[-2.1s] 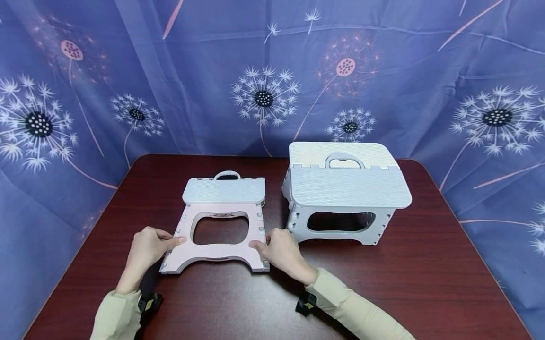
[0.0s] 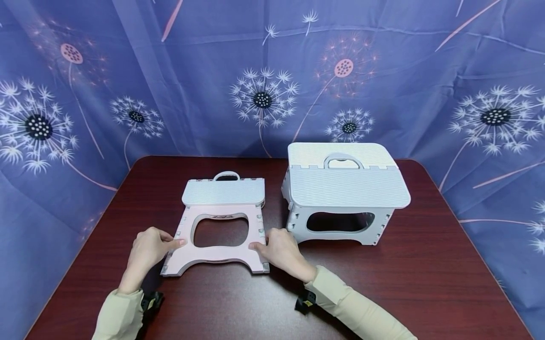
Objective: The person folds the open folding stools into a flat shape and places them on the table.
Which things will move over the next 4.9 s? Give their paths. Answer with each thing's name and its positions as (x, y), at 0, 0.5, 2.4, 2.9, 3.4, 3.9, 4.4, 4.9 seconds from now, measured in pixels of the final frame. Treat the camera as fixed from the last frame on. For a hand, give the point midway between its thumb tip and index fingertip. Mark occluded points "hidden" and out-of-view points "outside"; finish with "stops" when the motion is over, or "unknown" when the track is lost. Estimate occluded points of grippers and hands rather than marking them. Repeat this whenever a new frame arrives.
left hand: (181, 244) (181, 244) (204, 224) (226, 231) (235, 234) (244, 237) (252, 239) (258, 242)
right hand: (261, 249) (261, 249) (277, 247) (288, 249) (298, 249) (311, 250) (325, 245) (336, 243)

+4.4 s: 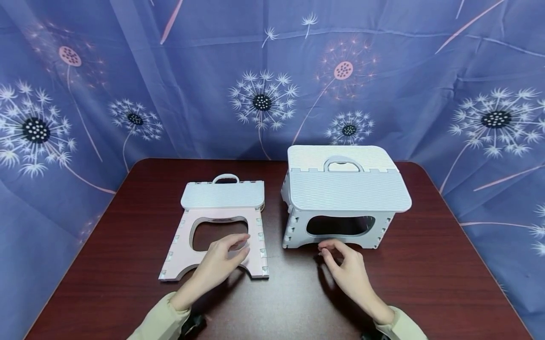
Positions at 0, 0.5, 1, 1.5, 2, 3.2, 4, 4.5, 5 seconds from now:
left hand: (252, 243) (257, 245) (260, 243) (261, 238) (262, 238) (284, 234) (291, 232) (297, 227) (301, 227)
right hand: (325, 249) (336, 247) (348, 244) (366, 237) (387, 235) (380, 228) (379, 229) (376, 230) (373, 235)

